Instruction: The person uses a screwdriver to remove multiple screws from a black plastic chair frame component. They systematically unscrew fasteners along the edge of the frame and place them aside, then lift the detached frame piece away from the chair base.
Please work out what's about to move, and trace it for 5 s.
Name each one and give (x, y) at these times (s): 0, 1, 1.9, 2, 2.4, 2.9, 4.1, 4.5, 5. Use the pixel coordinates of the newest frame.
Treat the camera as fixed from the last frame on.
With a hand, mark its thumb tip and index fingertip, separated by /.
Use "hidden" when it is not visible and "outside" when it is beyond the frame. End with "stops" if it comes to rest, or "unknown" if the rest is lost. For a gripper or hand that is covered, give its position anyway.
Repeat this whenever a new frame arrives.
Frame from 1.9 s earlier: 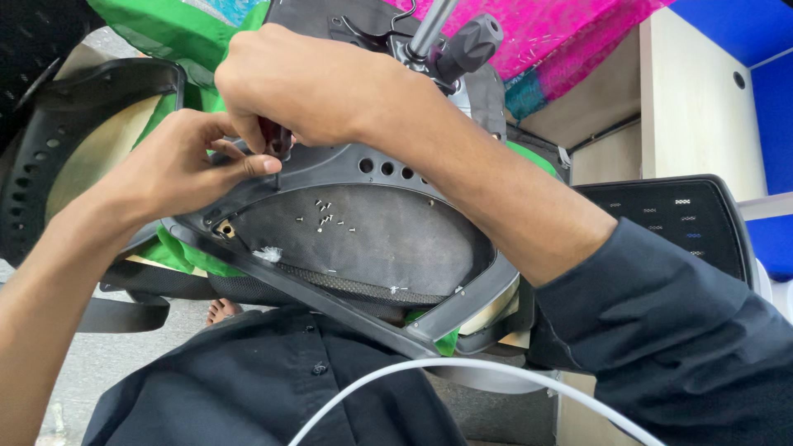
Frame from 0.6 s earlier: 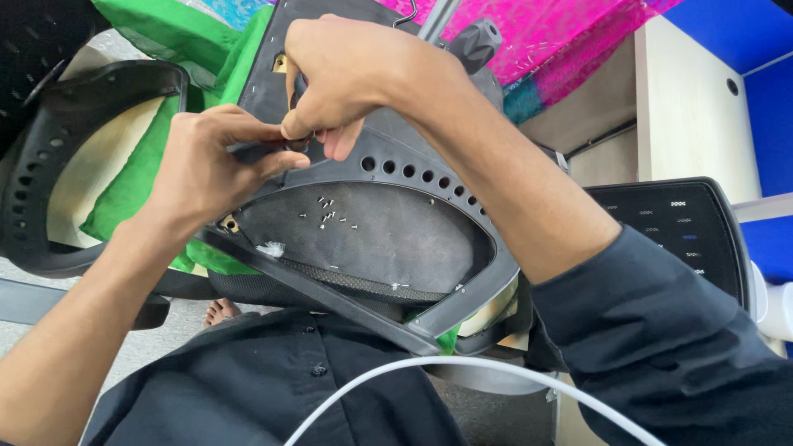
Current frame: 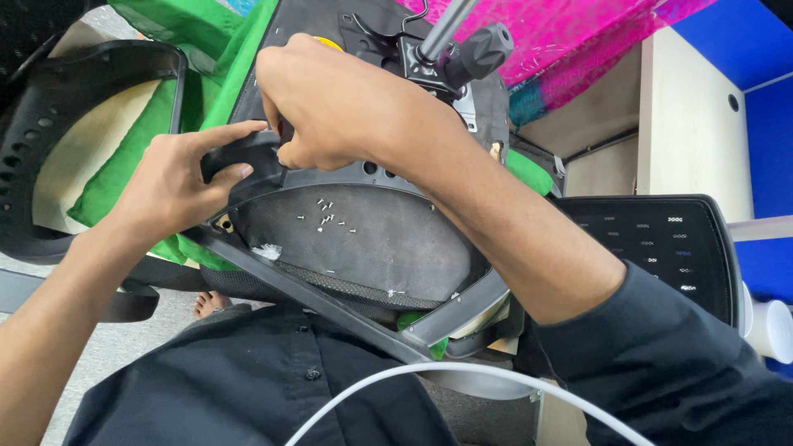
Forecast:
red and black screwdriver: (284, 129) (292, 142) (233, 149) (224, 151) (199, 149) (185, 166) (189, 176) (180, 174) (182, 164)
black plastic armrest frame: (352, 171) (356, 166) (350, 163) (349, 163) (348, 165) (338, 171) stops
left hand: (245, 175)/(258, 124) (255, 172)/(260, 133) (160, 174)/(190, 191) (163, 174)/(192, 193) (163, 177)/(194, 194) (167, 184)/(196, 197) (167, 184)/(197, 194) (166, 186)/(198, 194) (160, 185)/(191, 193)
right hand: (297, 149)/(289, 129) (298, 148)/(287, 147) (247, 168)/(231, 140) (237, 166)/(226, 144) (227, 151)/(197, 143) (186, 168)/(164, 162) (186, 178)/(208, 170) (210, 168)/(186, 165) (229, 156)/(170, 181)

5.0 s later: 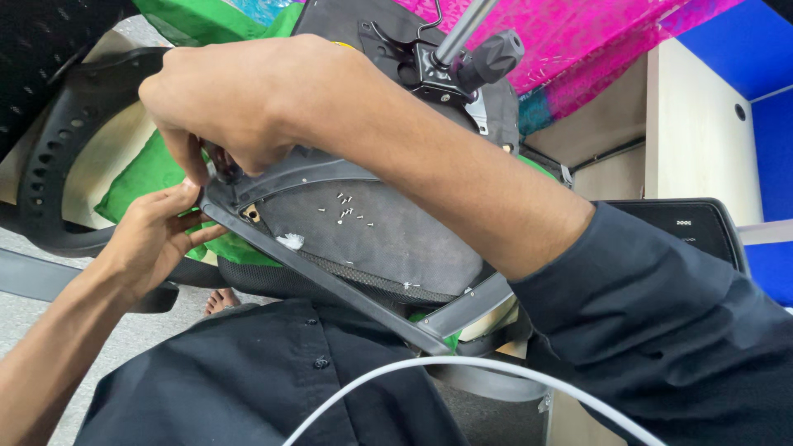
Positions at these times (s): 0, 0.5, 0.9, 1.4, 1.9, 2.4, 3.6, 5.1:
red and black screwdriver: (218, 156) (205, 150) (203, 149) (201, 148) (224, 147) (234, 151) (241, 149) (265, 188)
black plastic armrest frame: (352, 168) (351, 167) (348, 166) (347, 170) (366, 167) (349, 172) (412, 169) (401, 167)
left hand: (189, 180)/(216, 188) (188, 180)/(212, 188) (187, 180)/(214, 183) (186, 183)/(217, 190) (193, 186)/(219, 197) (190, 175)/(207, 199) (237, 191)/(263, 216) (265, 209)/(255, 208)
right hand: (262, 150)/(206, 172) (214, 152)/(224, 132) (219, 167)/(218, 139) (229, 160)/(231, 158) (259, 133)/(221, 164) (229, 124)/(174, 115) (219, 171)/(237, 134) (251, 158)/(286, 207)

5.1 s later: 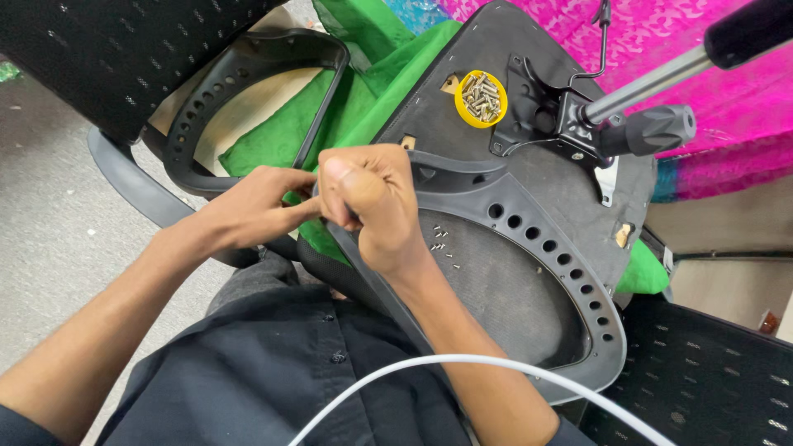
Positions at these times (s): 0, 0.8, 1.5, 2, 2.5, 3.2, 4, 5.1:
red and black screwdriver: (341, 198) (312, 167) (343, 172) (321, 165) (348, 174) (353, 165) (341, 169) (324, 138)
black plastic armrest frame: (477, 203) (471, 198) (475, 198) (472, 195) (469, 198) (464, 204) (464, 206) (453, 190)
left hand: (332, 206)/(323, 199) (313, 210)/(319, 199) (344, 202)/(335, 187) (321, 204)/(318, 189) (331, 221)/(325, 198) (337, 197)/(327, 167) (321, 204)/(321, 193) (288, 171)/(302, 157)
right hand: (338, 167)/(354, 220) (313, 116)/(298, 170) (329, 123)/(351, 188) (329, 126)/(309, 162) (351, 125)/(339, 181) (387, 111)/(334, 147) (345, 113)/(330, 179) (336, 145)/(342, 136)

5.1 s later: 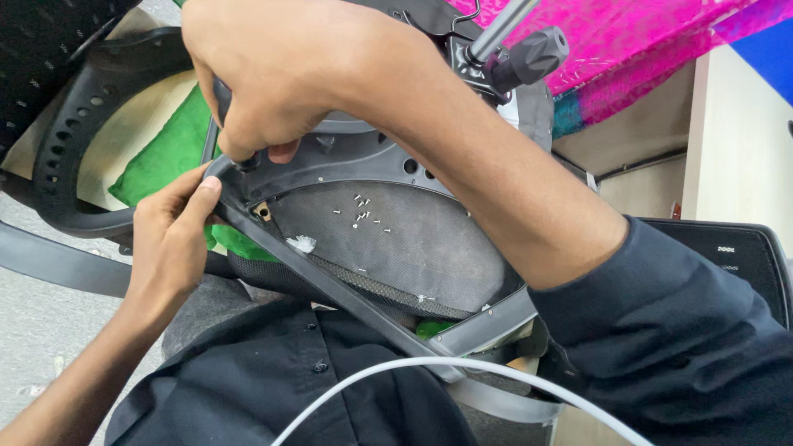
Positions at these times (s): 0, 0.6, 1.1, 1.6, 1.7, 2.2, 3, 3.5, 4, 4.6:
red and black screwdriver: (235, 134) (225, 148) (276, 146) (424, 159) (437, 173) (434, 196) (408, 170) (399, 166) (373, 154) (366, 162)
black plastic armrest frame: (388, 164) (383, 172) (385, 171) (388, 175) (389, 175) (392, 181) (377, 175) (375, 174) (381, 182) (381, 184)
left hand: (214, 182)/(227, 165) (215, 183)/(225, 163) (221, 180)/(227, 170) (239, 199)/(243, 206) (248, 193)/(242, 200) (301, 206)/(295, 206) (280, 195)/(306, 198) (280, 195)/(304, 199) (273, 198)/(296, 203) (270, 199)/(298, 203)
right hand: (249, 138)/(255, 128) (251, 143)/(223, 144) (305, 141)/(256, 163) (429, 186)/(418, 148) (438, 195)/(435, 159) (436, 215)/(432, 180) (412, 186)/(400, 157) (405, 184)/(387, 154) (408, 161)/(388, 149) (386, 173)/(355, 166)

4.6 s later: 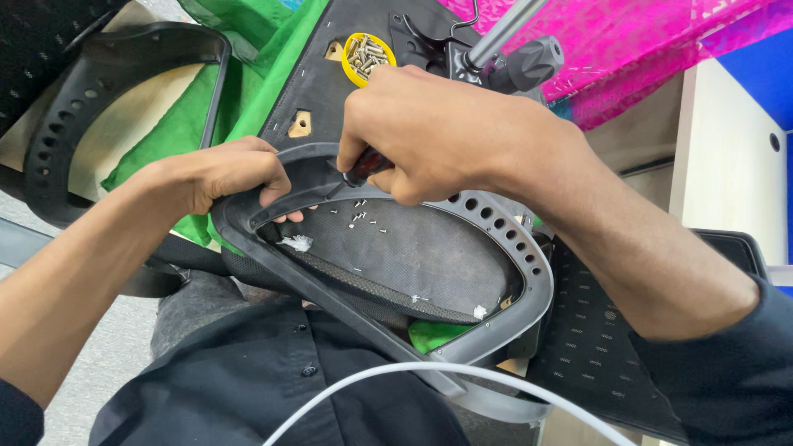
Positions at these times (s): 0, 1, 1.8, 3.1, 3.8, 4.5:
red and black screwdriver: (364, 166) (367, 166) (358, 175) (366, 175) (385, 145) (472, 201)
black plastic armrest frame: (378, 186) (383, 187) (379, 189) (384, 185) (390, 186) (400, 179)
left hand: (264, 201)/(292, 205) (265, 202)/(296, 207) (270, 207)/(288, 209) (269, 206)/(295, 209) (269, 204)/(298, 211) (270, 199)/(306, 192)
right hand: (384, 178)/(353, 170) (365, 163)/(351, 133) (371, 178)/(351, 159) (379, 196)/(342, 175) (371, 163)/(367, 134) (522, 176)/(511, 189)

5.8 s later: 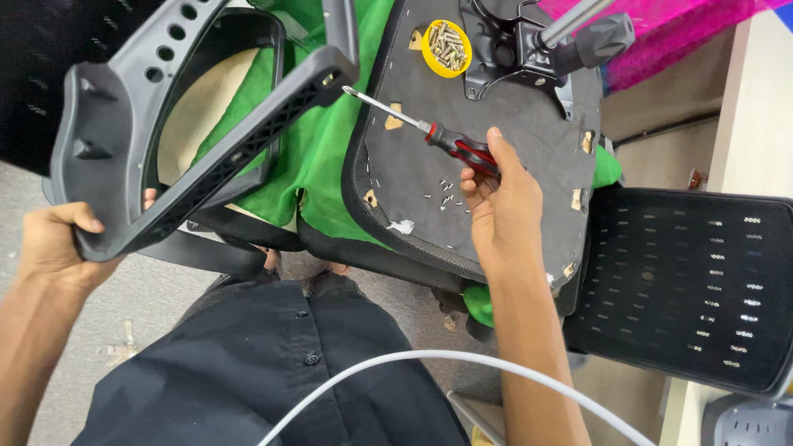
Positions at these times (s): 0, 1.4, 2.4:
red and black screwdriver: (444, 139) (484, 178) (506, 184)
black plastic armrest frame: (136, 97) (184, 36) (184, 36)
left hand: (92, 221)/(130, 188) (212, 57)/(218, 50) (332, 94)/(337, 171)
right hand: (499, 133)/(487, 150) (541, 168)/(518, 184) (604, 173)/(553, 205)

